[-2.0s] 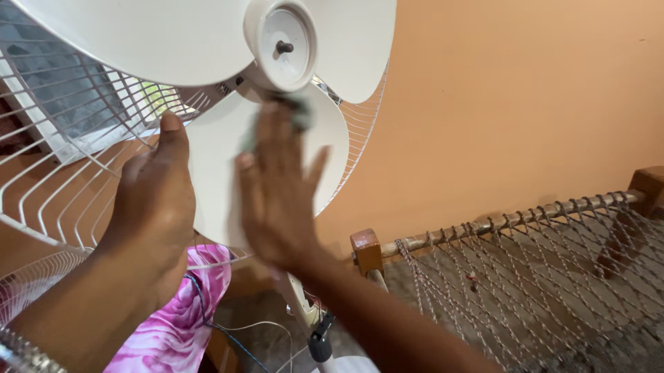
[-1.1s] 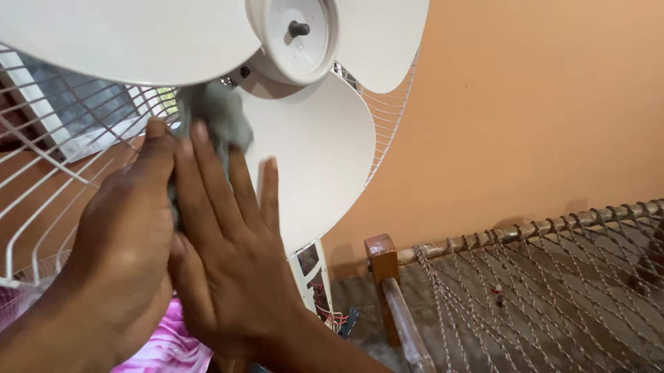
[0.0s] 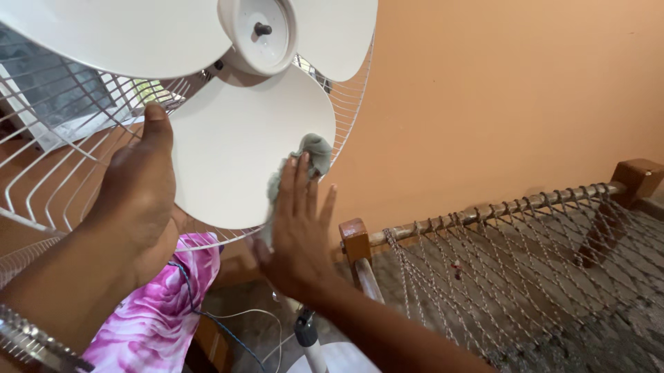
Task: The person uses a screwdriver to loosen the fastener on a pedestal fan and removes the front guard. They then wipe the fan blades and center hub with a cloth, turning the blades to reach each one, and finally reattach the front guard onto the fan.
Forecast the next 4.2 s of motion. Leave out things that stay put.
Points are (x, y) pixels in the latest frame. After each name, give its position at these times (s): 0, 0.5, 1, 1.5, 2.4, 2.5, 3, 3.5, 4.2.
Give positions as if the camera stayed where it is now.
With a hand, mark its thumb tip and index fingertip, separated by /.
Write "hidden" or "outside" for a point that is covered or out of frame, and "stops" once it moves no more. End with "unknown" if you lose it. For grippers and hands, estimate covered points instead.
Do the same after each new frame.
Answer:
grey-green cloth: (303, 168) (300, 157) (251, 162) (314, 167) (306, 76) (301, 89) (278, 97) (297, 84) (233, 90)
left hand: (154, 107)/(207, 125) (153, 98)/(209, 120) (156, 102)/(198, 149) (153, 104)/(206, 129) (155, 93)/(201, 132) (155, 89)/(200, 124) (160, 92)/(185, 131) (160, 97)/(196, 150) (160, 95)/(199, 150)
right hand: (253, 237)/(295, 162) (252, 229)/(288, 139) (221, 266)/(236, 163) (310, 247)/(304, 165) (295, 158)/(303, 66) (289, 165)/(286, 80) (269, 170)/(257, 91) (280, 166)/(273, 84) (259, 196)/(214, 89)

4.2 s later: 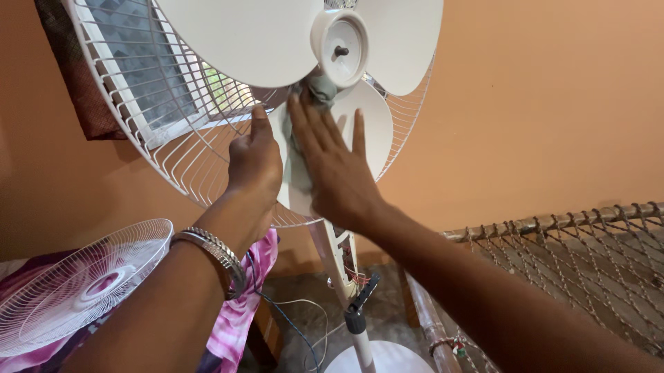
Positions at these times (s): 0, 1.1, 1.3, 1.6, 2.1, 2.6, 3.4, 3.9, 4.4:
grey-green cloth: (311, 102) (314, 144) (290, 117) (302, 169) (291, 178) (312, 171) (323, 185) (339, 151) (374, 126)
left hand: (257, 106)/(280, 150) (261, 114)/(282, 128) (258, 122)/(286, 125) (264, 118)/(266, 136) (254, 111)/(260, 141) (254, 113)/(255, 146) (252, 95)/(271, 128) (254, 100)/(269, 135) (256, 102)/(281, 129)
right hand: (325, 191)/(298, 101) (319, 235)/(301, 140) (298, 214)/(275, 121) (312, 235)/(286, 174) (316, 255)/(279, 196) (322, 259)/(301, 185) (338, 263)/(310, 198) (318, 228)/(324, 152) (347, 205)/(359, 120)

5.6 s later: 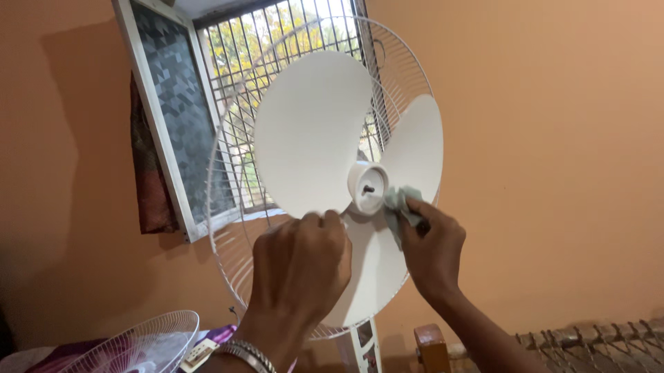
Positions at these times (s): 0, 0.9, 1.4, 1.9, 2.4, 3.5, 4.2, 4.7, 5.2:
grey-green cloth: (402, 207) (382, 188) (373, 190) (366, 188) (370, 192) (337, 227) (363, 235) (296, 249) (324, 242)
left hand: (338, 235)/(328, 239) (325, 195)/(338, 156) (311, 201)/(306, 186) (303, 204)/(299, 194) (314, 214)/(307, 198) (299, 189)/(287, 141) (292, 211)/(296, 217) (272, 205)/(297, 239) (274, 211)/(284, 253)
right hand: (403, 218)/(408, 200) (386, 210)/(377, 199) (382, 227)/(358, 210) (369, 201)/(359, 188) (379, 190)/(379, 199) (336, 258)/(337, 222) (359, 279)/(357, 230) (285, 321)/(286, 246) (313, 315)/(316, 233)

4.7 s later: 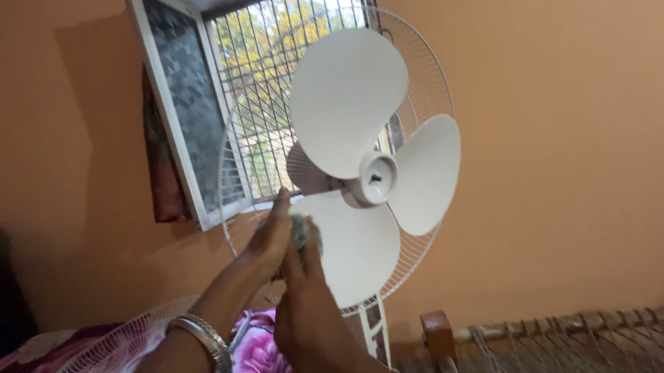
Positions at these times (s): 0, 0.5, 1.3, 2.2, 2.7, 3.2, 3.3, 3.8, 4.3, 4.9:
grey-green cloth: (304, 232) (330, 226) (319, 276) (358, 271) (392, 272) (389, 272) (396, 249) (387, 238) (383, 227) (348, 212)
left hand: (281, 191)/(305, 224) (282, 197)/(292, 238) (278, 210)/(300, 226) (288, 210)/(300, 237) (289, 214)/(314, 241) (292, 216)/(311, 245) (292, 215)/(312, 242) (293, 224)/(316, 249) (298, 218)/(310, 255) (299, 217)/(311, 232)
right hand: (294, 299)/(294, 228) (320, 294)/(323, 217) (324, 355)/(305, 269) (337, 333)/(351, 265) (384, 333)/(385, 262) (375, 332)/(378, 257) (376, 299)/(392, 233) (373, 288)/(384, 228) (356, 279)/(372, 210) (339, 277)/(336, 200)

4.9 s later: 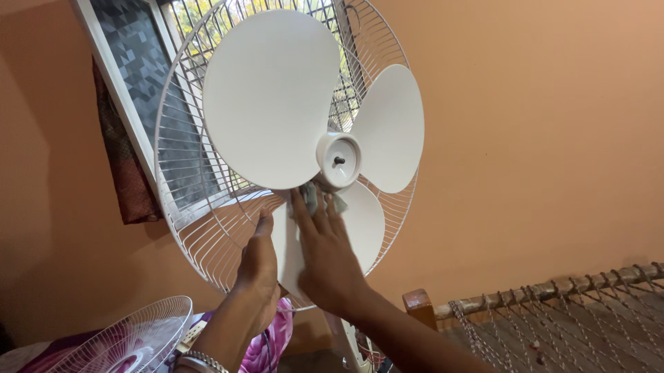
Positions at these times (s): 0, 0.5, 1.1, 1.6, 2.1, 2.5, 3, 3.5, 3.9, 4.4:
grey-green cloth: (316, 200) (301, 241) (306, 240) (331, 261) (335, 286) (331, 271) (365, 217) (363, 221) (349, 210) (298, 212)
left hand: (264, 209)/(282, 223) (275, 213)/(285, 221) (261, 207)/(283, 218) (255, 209)/(276, 234) (257, 211)/(285, 234) (255, 210)/(289, 230) (263, 208)/(298, 230) (262, 216)/(297, 237) (276, 221)/(303, 232) (284, 241)/(284, 267)
right hand: (311, 267)/(302, 189) (311, 318)/(285, 237) (319, 304)/(292, 231) (324, 307)/(315, 251) (343, 334)/(314, 281) (336, 342)/(320, 270) (342, 270)/(359, 200) (350, 276)/(355, 205) (321, 257)/(346, 193) (275, 271)/(274, 214)

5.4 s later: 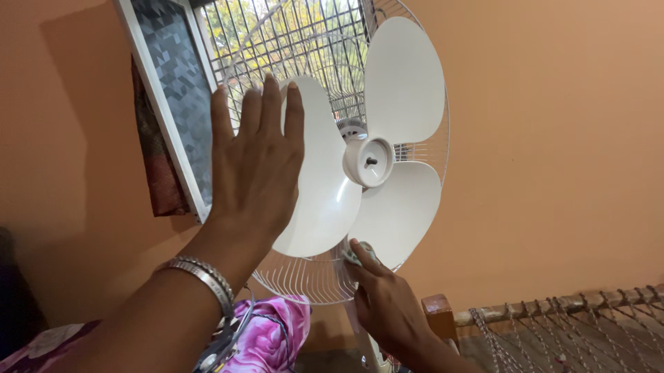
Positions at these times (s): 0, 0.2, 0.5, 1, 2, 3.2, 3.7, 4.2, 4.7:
grey-green cloth: (359, 255) (351, 265) (385, 241) (371, 235) (320, 239) (362, 264) (337, 295) (358, 290) (357, 244)
left hand: (268, 154)/(286, 86) (269, 168)/(278, 101) (296, 194)/(276, 136) (275, 177)/(287, 218) (275, 184)/(275, 212) (272, 192)/(282, 226) (273, 194)/(281, 225) (276, 193)/(289, 226) (278, 198)/(282, 225)
right hand: (366, 293)/(349, 264) (345, 281)/(350, 237) (365, 255)/(392, 218) (340, 266)/(367, 226) (304, 280)/(309, 227) (345, 304)/(348, 266) (330, 345)/(324, 300) (343, 336)/(348, 285) (329, 276)/(349, 233)

